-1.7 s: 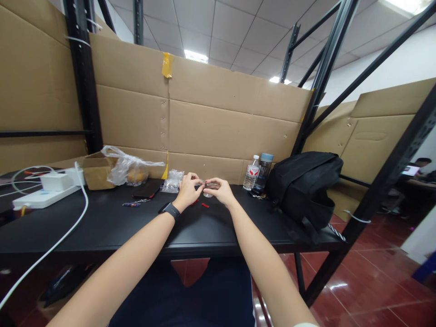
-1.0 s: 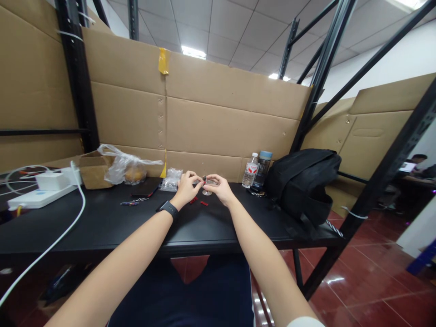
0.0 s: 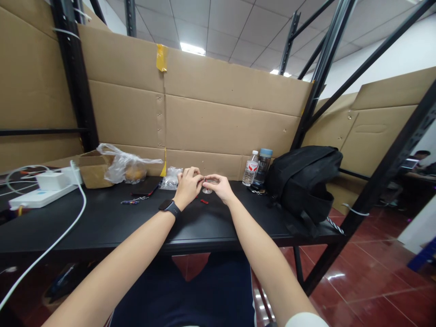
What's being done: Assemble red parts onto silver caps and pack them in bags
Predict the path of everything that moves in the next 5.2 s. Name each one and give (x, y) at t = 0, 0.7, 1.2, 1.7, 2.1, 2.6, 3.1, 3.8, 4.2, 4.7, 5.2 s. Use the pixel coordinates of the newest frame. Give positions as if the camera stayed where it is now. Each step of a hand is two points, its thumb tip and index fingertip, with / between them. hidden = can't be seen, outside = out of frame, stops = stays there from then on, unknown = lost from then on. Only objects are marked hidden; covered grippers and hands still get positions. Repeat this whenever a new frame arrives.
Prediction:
silver cap: (211, 181) (208, 189) (209, 198) stops
silver cap: hidden hidden hidden (226, 195) (212, 181) (211, 182) (209, 184) (207, 185) (207, 185) (207, 187) (201, 192)
small red part: (204, 202) (204, 202) (206, 203) (205, 190) (204, 183) (203, 181) (204, 182) hidden hidden hidden hidden
left hand: (202, 181)/(203, 181) (207, 191)/(208, 188) (204, 203)/(204, 204) (206, 192)/(205, 192) (203, 183)/(203, 183) (201, 181)/(202, 182) (202, 181)/(202, 182) (208, 193)/(206, 184) (207, 194)/(207, 187) (207, 194)/(207, 189) (201, 189)/(200, 190)
right hand: (204, 184)/(205, 179) (209, 184)/(210, 188) (220, 197)/(219, 191) (225, 199)/(224, 192) (207, 188)/(208, 178) (202, 189)/(207, 181) (204, 182)/(204, 185) (208, 188)/(207, 190) (209, 187)/(209, 190) (208, 189)/(207, 192) (209, 200)/(207, 196)

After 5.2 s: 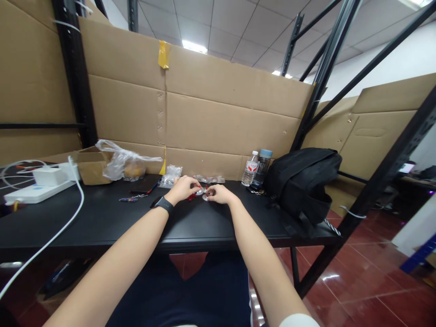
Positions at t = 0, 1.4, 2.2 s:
silver cap: (206, 197) (207, 189) (220, 214)
silver cap: (200, 192) (211, 181) (225, 211)
small clear plastic bag: hidden (169, 181) (202, 208)
left hand: (201, 188)/(200, 189) (169, 187)/(170, 178) (202, 230)/(211, 225)
right hand: (208, 200)/(206, 195) (204, 187)/(205, 178) (219, 225)/(220, 212)

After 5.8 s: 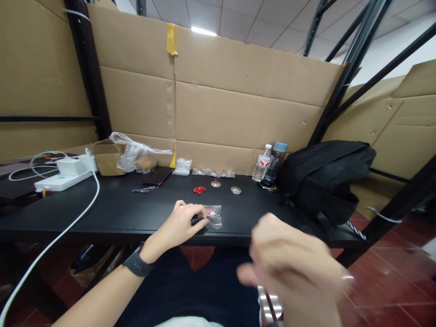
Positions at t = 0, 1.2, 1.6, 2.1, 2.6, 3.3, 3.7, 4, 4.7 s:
silver cap: (236, 190) (236, 190) (236, 190) (236, 190) (236, 190) (235, 190) (235, 190) (235, 190) (230, 181)
small clear plastic bag: (213, 216) (206, 217) (203, 207) (206, 208) (203, 203) (216, 169) (228, 175) (228, 175) hidden
left hand: (207, 220)/(205, 221) (199, 221)/(205, 215) (196, 208)/(200, 208) (199, 210)/(202, 212) (195, 204)/(198, 204) (188, 206)/(189, 204) stops
right hand: (239, 281)/(249, 285) (210, 224)/(206, 218) (209, 213)/(207, 207) (210, 213)/(216, 211) (209, 205)/(210, 205) (217, 169)/(217, 166) (227, 193)/(223, 180) (237, 196)/(233, 187) (229, 188)/(227, 181)

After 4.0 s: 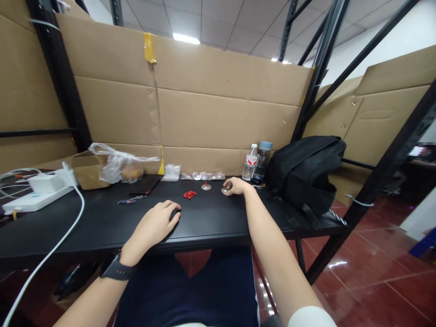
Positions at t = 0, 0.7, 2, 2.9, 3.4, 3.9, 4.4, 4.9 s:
silver cap: (226, 191) (220, 182) (216, 177) (206, 177) (205, 177) (204, 178) (204, 182) (203, 182)
left hand: (179, 212)/(180, 210) (177, 212)/(179, 212) (200, 185)/(203, 186) (200, 178)/(196, 178) (199, 178)/(199, 178) (199, 177)/(199, 178) (203, 183)/(204, 182) (200, 185)/(200, 188)
right hand: (228, 196)/(224, 187) (219, 189)/(217, 182) (210, 184)/(210, 175) (199, 184)/(202, 173) (199, 185)/(201, 175) (203, 176)/(202, 181) (207, 187)/(207, 189) (208, 187)/(202, 183)

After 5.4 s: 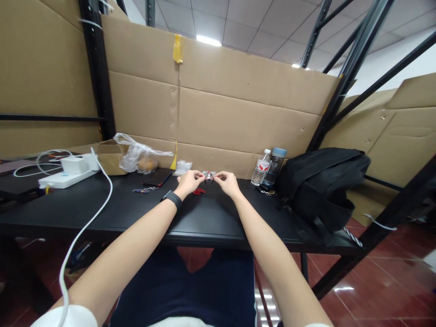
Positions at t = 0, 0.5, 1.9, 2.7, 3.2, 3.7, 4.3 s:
silver cap with red part: (208, 178) (209, 181) (223, 180) (230, 213) (230, 219) (227, 219) hidden
silver cap: (211, 177) (212, 179) (224, 179) (235, 212) (233, 218) (226, 218) hidden
small clear plastic bag: hidden hidden (178, 168) (211, 207) (215, 209) stops
left hand: (205, 178)/(204, 179) (209, 181)/(207, 182) (181, 169)/(181, 171) (213, 232)/(219, 226) (214, 242)/(224, 230) (211, 245)/(222, 234) (210, 245)/(223, 234)
right hand: (214, 178)/(214, 179) (210, 181)/(209, 176) (217, 184)/(218, 175) (229, 222)/(229, 213) (227, 230)/(230, 223) (230, 222)/(227, 223) (227, 228)/(224, 228)

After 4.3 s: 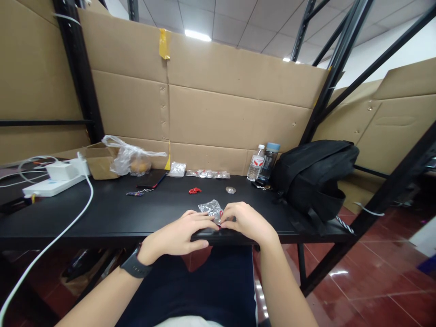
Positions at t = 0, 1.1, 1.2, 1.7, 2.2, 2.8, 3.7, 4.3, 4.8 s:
small clear plastic bag: (211, 211) (212, 222) (212, 219) (211, 208) (208, 214) (207, 213) (210, 216) (209, 202) (207, 190)
left hand: (207, 244)/(220, 232) (201, 230)/(211, 220) (199, 221)/(211, 212) (203, 211)/(202, 215) (198, 211)/(207, 207) (198, 214)/(203, 215) (199, 213)/(200, 216) (182, 207)/(185, 208) (184, 209)/(188, 208)
right hand: (223, 225)/(220, 225) (216, 213)/(212, 213) (226, 208)/(218, 210) (222, 210)/(221, 212) (219, 215)/(214, 216) (218, 215)/(212, 215) (209, 222)/(204, 214) (215, 206)/(212, 203) (216, 193)/(212, 193)

